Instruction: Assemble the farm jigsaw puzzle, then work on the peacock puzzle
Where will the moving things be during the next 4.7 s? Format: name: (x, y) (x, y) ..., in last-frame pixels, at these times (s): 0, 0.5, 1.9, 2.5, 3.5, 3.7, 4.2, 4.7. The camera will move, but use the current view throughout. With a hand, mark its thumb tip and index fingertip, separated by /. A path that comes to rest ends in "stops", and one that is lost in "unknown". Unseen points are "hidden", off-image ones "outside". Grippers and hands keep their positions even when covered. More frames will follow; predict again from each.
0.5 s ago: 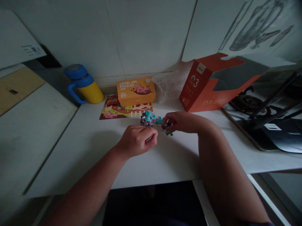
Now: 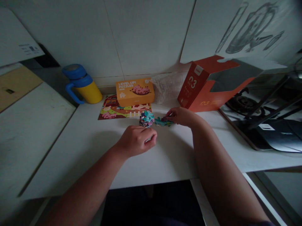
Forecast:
purple and green corner puzzle piece: (167, 121) (166, 121) (167, 123) (169, 127) (164, 138) (164, 138) (168, 140) (169, 141)
teal striped edge puzzle piece: (159, 122) (159, 122) (160, 124) (163, 130) (158, 140) (157, 140) (159, 141) (161, 141)
teal puzzle piece with dark corner: (148, 116) (148, 116) (147, 116) (152, 141) (148, 142) (148, 142) (149, 142) hidden
left hand: (153, 135)/(154, 137) (153, 134)/(153, 136) (148, 122)/(143, 115) (151, 150)/(151, 137) (146, 151)/(144, 141) (146, 151)/(146, 139) (148, 150)/(145, 141) (157, 149)/(162, 144)
right hand: (166, 119)/(167, 119) (163, 121)/(167, 119) (164, 130)/(163, 121) (168, 137)/(165, 127) (165, 147)/(160, 136) (164, 147)/(159, 136) (173, 142)/(169, 131) (173, 141)/(171, 135)

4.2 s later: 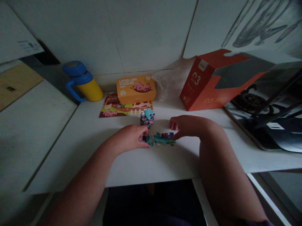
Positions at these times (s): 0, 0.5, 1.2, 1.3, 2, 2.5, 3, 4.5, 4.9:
purple and green corner puzzle piece: (169, 138) (170, 140) (170, 140) (170, 140) (170, 140) (167, 148) (165, 153) stops
teal striped edge puzzle piece: (159, 139) (162, 140) (162, 140) (162, 140) (162, 140) (156, 147) (153, 153) stops
teal puzzle piece with dark corner: (150, 140) hidden hidden hidden (147, 140) (144, 137) (144, 137) (141, 142) (142, 143)
left hand: (149, 148)/(146, 139) (158, 148)/(163, 143) (160, 146)/(165, 141) (158, 147)/(165, 138) (144, 147)/(143, 138) (143, 144)/(138, 138) (143, 143)/(142, 134) (140, 146)/(139, 141) (143, 138)/(136, 135)
right hand: (175, 140)/(171, 130) (174, 139)/(172, 134) (172, 140)/(172, 138) (171, 140)/(171, 137) (172, 141)/(170, 137) (169, 148)/(166, 143) (166, 153)/(164, 147) (165, 153)/(164, 147) (163, 151)/(164, 144)

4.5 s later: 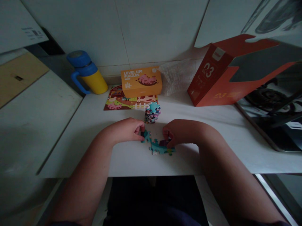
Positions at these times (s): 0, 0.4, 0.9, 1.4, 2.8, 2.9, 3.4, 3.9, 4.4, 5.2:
teal puzzle piece with pale flower: (154, 108) (154, 108) (154, 108) (153, 108) (146, 149) (146, 151) (147, 150) (148, 154) stops
dark multicolored puzzle piece: hidden hidden hidden hidden (154, 109) (155, 110) (155, 111) (155, 112) (155, 113) (155, 129)
left hand: (144, 140)/(143, 134) (147, 132)/(141, 128) (144, 109)/(141, 110) (147, 111)/(145, 111) (142, 147)/(139, 153) (142, 149)/(140, 155) (144, 145)/(141, 153) (148, 151)/(141, 150) (147, 157)/(151, 150) (147, 156)/(149, 148)
right hand: (169, 147)/(168, 142) (167, 145)/(168, 139) (158, 107)/(162, 104) (151, 113)/(153, 104) (153, 117)/(153, 109) (153, 116)/(152, 109) (153, 116)/(153, 112) (152, 116)/(153, 115) (152, 117)/(153, 118) (151, 131)/(153, 129)

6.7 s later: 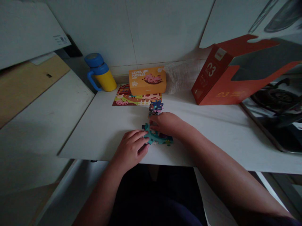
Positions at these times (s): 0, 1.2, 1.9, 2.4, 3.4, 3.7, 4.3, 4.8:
navy puzzle piece with pink spots: (157, 105) (157, 105) (171, 93) hidden hidden hidden hidden hidden
right hand: (152, 127)/(153, 125) (158, 110)/(159, 101) (169, 98)/(175, 93) (160, 106)/(161, 99) (157, 109)/(161, 104) (157, 110)/(161, 103) (157, 108)/(159, 101) (155, 112)/(155, 98)

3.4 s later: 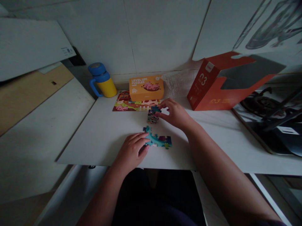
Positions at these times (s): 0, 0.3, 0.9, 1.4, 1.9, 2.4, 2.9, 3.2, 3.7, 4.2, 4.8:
blue and teal corner puzzle piece: (155, 110) (155, 110) (155, 110) (156, 111) (155, 112) (155, 112) (152, 113) (151, 106) (150, 106) (149, 106) (140, 100)
left hand: (147, 146)/(151, 143) (147, 146)/(151, 142) (148, 146)/(151, 143) (147, 146)/(151, 143) (147, 146)/(151, 143) (147, 146)/(151, 142) (148, 110)/(147, 109) (148, 108)/(145, 107) (148, 109)/(145, 108) (145, 107)/(144, 108) (137, 102)/(134, 104)
right hand: (156, 115)/(160, 110) (156, 115)/(159, 109) (156, 114)/(158, 107) (154, 117)/(154, 104) (154, 117)/(155, 103) (155, 117)/(157, 103) (151, 121)/(153, 109) (153, 113)/(154, 104) (154, 109)/(158, 102) (154, 108)/(157, 103) (159, 105)/(159, 102)

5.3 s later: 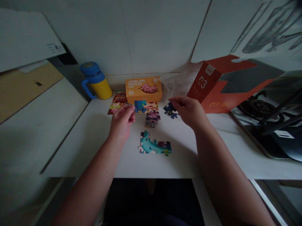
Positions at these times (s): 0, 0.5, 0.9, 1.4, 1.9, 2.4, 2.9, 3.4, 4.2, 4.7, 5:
blue and teal corner puzzle piece: (140, 106) (145, 109) (147, 109) (167, 110) (187, 119) (187, 119) (187, 119) (187, 119) hidden hidden hidden
dark blue puzzle piece: (170, 110) (177, 125) (177, 128) (177, 128) (177, 128) (177, 128) (177, 128) (177, 128) (177, 128) (177, 128) hidden
pink and purple patterned puzzle piece: (153, 116) (153, 116) (153, 116) (153, 116) (153, 116) (154, 115) (153, 115) (153, 112) (158, 104) (176, 117) hidden
left hand: (136, 108)/(133, 109) (138, 109)/(136, 109) (141, 110)/(139, 110) (149, 116)/(149, 115) (144, 113)/(144, 115) (147, 118)/(146, 114) (148, 119)/(148, 116) (150, 116)/(149, 117) (153, 119)/(151, 118) (150, 117)/(147, 118) (154, 122)/(148, 120)
right hand: (172, 103)/(169, 102) (175, 120)/(171, 122) (170, 111)/(169, 113) (168, 108)/(165, 108) (189, 113)/(187, 115) (155, 122)/(154, 109) (154, 122)/(153, 111) (151, 122)/(152, 110) (158, 108)/(161, 102) (176, 112)/(177, 110) (154, 118)/(157, 117)

